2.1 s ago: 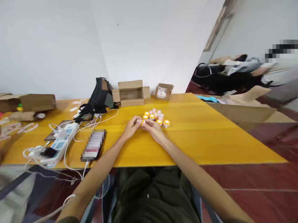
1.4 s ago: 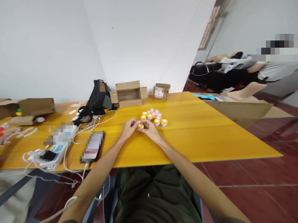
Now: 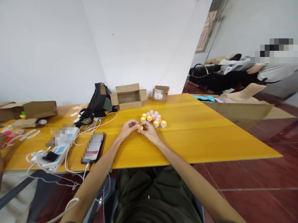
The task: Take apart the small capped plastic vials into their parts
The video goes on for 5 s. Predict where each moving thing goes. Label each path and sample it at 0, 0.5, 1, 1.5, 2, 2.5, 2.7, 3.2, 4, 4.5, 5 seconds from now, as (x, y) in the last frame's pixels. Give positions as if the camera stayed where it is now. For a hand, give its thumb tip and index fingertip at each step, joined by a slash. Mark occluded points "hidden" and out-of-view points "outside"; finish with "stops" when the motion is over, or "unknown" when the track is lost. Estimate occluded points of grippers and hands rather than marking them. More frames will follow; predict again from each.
orange vial cap: (141, 128) (142, 127) (142, 127) (141, 128) (141, 128) (141, 128) (140, 128) (133, 135) stops
clear plastic vial cup: (139, 126) (138, 125) (137, 126) (137, 127) (137, 127) (137, 127) (137, 127) (127, 121) (129, 122) (128, 121) (132, 119)
orange-capped vial: (156, 123) (156, 123) (156, 123) (156, 123) (156, 123) (156, 123) (156, 123) (156, 123) (160, 122) (162, 122) (162, 122)
left hand: (140, 126)/(139, 124) (140, 127)/(139, 122) (141, 128)/(139, 124) (140, 126)/(137, 127) (141, 128)/(139, 127) (141, 128)/(139, 126) (140, 126)/(138, 126) (132, 120)/(129, 120) (133, 123)/(131, 120) (135, 124)/(131, 119) (128, 119)/(129, 121)
right hand: (136, 131)/(140, 127) (137, 130)/(141, 126) (137, 131)/(141, 126) (136, 132)/(140, 128) (136, 132)/(139, 127) (137, 132)/(137, 127) (137, 132)/(136, 128) (133, 139)/(132, 136) (144, 119)/(142, 119) (134, 124)/(129, 118) (133, 122)/(131, 117)

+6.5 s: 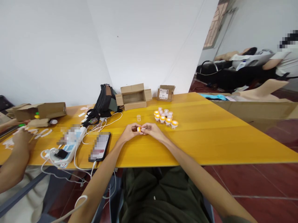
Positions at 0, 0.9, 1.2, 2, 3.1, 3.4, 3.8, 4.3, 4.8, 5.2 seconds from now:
left hand: (144, 135)/(141, 130) (143, 133)/(139, 127) (142, 131)/(137, 125) (145, 132)/(141, 126) (144, 133)/(139, 126) (143, 132)/(140, 126) (137, 131)/(138, 126) (141, 128)/(142, 130) (141, 126)/(142, 128) (143, 127)/(143, 127)

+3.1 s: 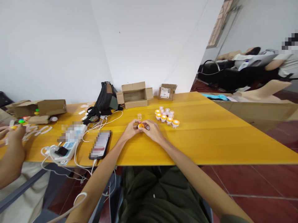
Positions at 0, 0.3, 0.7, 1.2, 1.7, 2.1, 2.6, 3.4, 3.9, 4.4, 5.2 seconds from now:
left hand: (145, 131)/(140, 124) (143, 130)/(140, 125) (137, 129)/(138, 125) (142, 127)/(143, 129) (142, 125)/(142, 126) (144, 126)/(143, 126) (143, 126)/(143, 126) (144, 126)/(143, 126) (142, 125)/(142, 125) (140, 124)/(140, 124) (139, 123)/(141, 122)
right hand: (139, 128)/(139, 127) (138, 129)/(139, 127) (145, 130)/(146, 129) (142, 127)/(141, 126) (142, 127)/(141, 126) (141, 129)/(141, 127) (143, 126)/(143, 126) (144, 125)/(143, 127) (143, 124)/(144, 127) stops

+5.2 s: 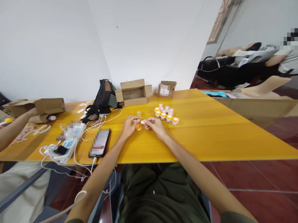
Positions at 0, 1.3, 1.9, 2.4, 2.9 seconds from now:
left hand: (138, 121)/(140, 120) (144, 125)/(146, 122) (143, 122)/(145, 120) (143, 122)/(145, 122) (138, 117)/(141, 119)

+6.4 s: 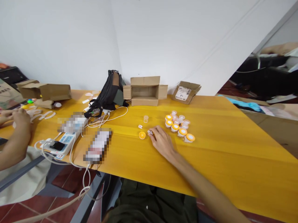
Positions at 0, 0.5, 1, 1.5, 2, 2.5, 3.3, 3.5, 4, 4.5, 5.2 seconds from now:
small white die: (150, 132) (149, 132) (149, 132) (147, 130) (143, 129) (144, 127) hidden hidden hidden (137, 120) (136, 118)
small white die: (140, 126) (140, 126) (140, 126) (140, 126) hidden hidden hidden hidden hidden (135, 119) (134, 120)
orange-capped vial: (189, 138) (189, 138) (189, 138) (189, 138) (189, 138) (189, 138) (189, 138) (189, 138) (197, 142) stops
orange-capped vial: (169, 118) (169, 118) (169, 118) (169, 118) (169, 118) (169, 118) (172, 115) (172, 114) stops
right hand: (150, 134)/(147, 134) (150, 134)/(147, 134) (150, 134)/(147, 134) (148, 131)/(144, 131) (146, 129)/(143, 130) (154, 121)/(151, 120) (147, 121)/(147, 117) (151, 121)/(153, 120) (168, 121)/(167, 119) (139, 139)/(139, 132) (141, 134)/(139, 130)

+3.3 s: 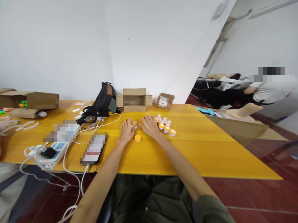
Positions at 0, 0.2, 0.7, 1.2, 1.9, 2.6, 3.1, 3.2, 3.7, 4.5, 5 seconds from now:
orange vial cap: (138, 138) (138, 138) (138, 138) (138, 137) (136, 134) (138, 131) (137, 131) (137, 131) (137, 131) (143, 131) hidden
orange-capped vial: (172, 133) (172, 133) (179, 136) stops
left hand: (134, 127)/(133, 120) (137, 128)/(139, 122) (137, 124)/(138, 122) (129, 127)/(130, 124) (128, 125)/(131, 125) (130, 131)/(134, 126) (138, 134)/(139, 131) (139, 134)/(138, 131) (139, 135)/(138, 132) (136, 136)/(136, 132) (136, 136)/(136, 134)
right hand: (139, 125)/(139, 122) (142, 125)/(143, 125) (156, 124)/(155, 123) (133, 141)/(133, 136) (135, 137)/(132, 133) (135, 134)/(135, 129) (135, 132)/(136, 130) (135, 132)/(136, 130) (135, 134)/(136, 130) (140, 133)/(138, 131) (138, 134)/(135, 134)

